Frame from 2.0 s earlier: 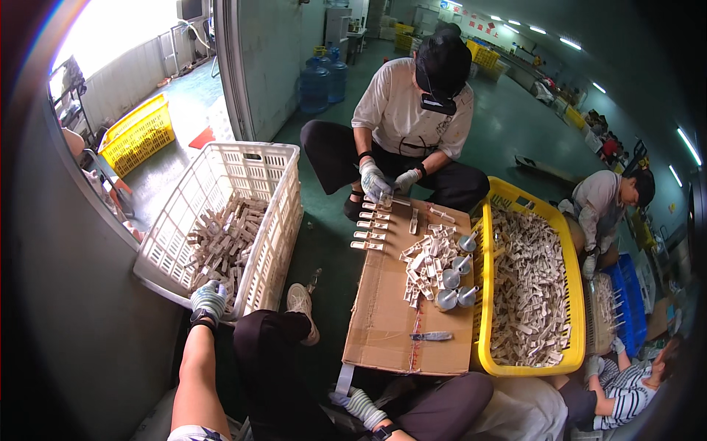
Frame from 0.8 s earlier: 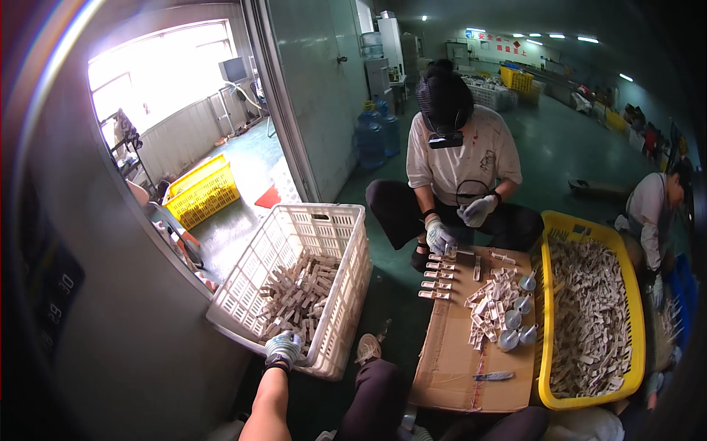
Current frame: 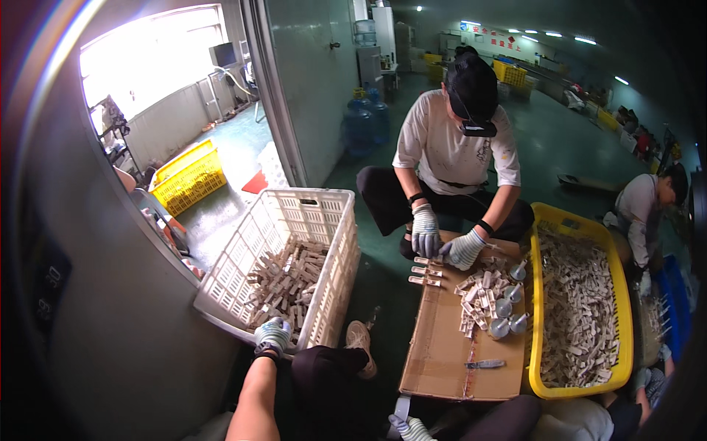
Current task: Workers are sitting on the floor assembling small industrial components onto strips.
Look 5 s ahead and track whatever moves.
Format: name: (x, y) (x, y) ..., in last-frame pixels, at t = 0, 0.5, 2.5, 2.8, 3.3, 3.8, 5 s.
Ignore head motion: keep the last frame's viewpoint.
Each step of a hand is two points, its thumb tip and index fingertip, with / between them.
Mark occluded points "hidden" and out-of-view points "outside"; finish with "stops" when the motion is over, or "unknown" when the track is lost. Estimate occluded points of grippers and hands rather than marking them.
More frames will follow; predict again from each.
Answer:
roll of clear tape: (401, 411) (397, 429) (393, 434) (388, 431) (389, 425) stops
left hand: (285, 322)/(282, 325) (380, 394)/(386, 375) (403, 421)/(404, 415) (396, 416)/(398, 412) (396, 406)/(401, 404) (398, 409)/(399, 402) (403, 414)/(402, 403)
right hand: (395, 420)/(388, 423) (398, 422)/(388, 429) (489, 370)/(488, 360) (483, 365)/(483, 358) (475, 366)/(477, 360) (479, 368)/(478, 366) (484, 377)/(486, 374)

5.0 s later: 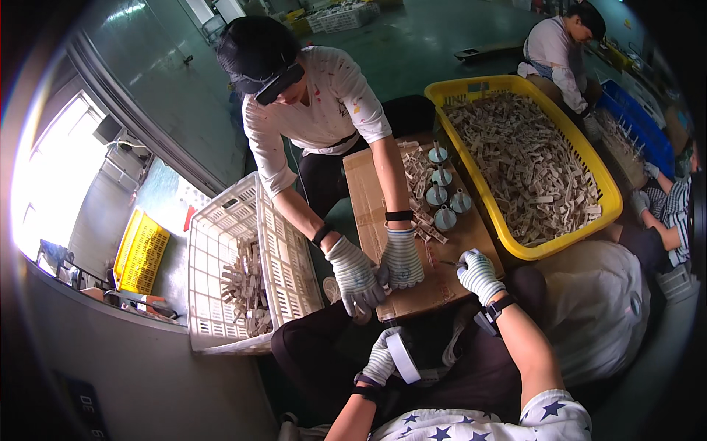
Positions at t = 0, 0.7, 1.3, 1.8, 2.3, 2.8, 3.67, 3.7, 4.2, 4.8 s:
roll of clear tape: (401, 357) (404, 348) (403, 349) (397, 361) (389, 346) (392, 297) (386, 290) (388, 288) (385, 294) (391, 292)
small blade with taped handle: (460, 266) (406, 305) hidden hidden hidden (447, 260) stops
left hand: (403, 340)/(398, 330) (400, 336)/(395, 323) (400, 335)/(396, 323) (398, 339)/(403, 333) (390, 328)/(388, 315) (363, 273)/(366, 262) (334, 196)/(319, 193) (335, 197)/(322, 194) (350, 188)/(319, 190) (347, 192)/(312, 194)
right hand: (461, 268)/(462, 264) (411, 312)/(411, 307) (406, 315)/(406, 311) (405, 316)/(404, 313) (428, 283)/(426, 254) (396, 300)/(377, 290) (387, 322)/(373, 309) (387, 318)/(374, 306) (387, 331)/(371, 319) (374, 302)/(368, 285)

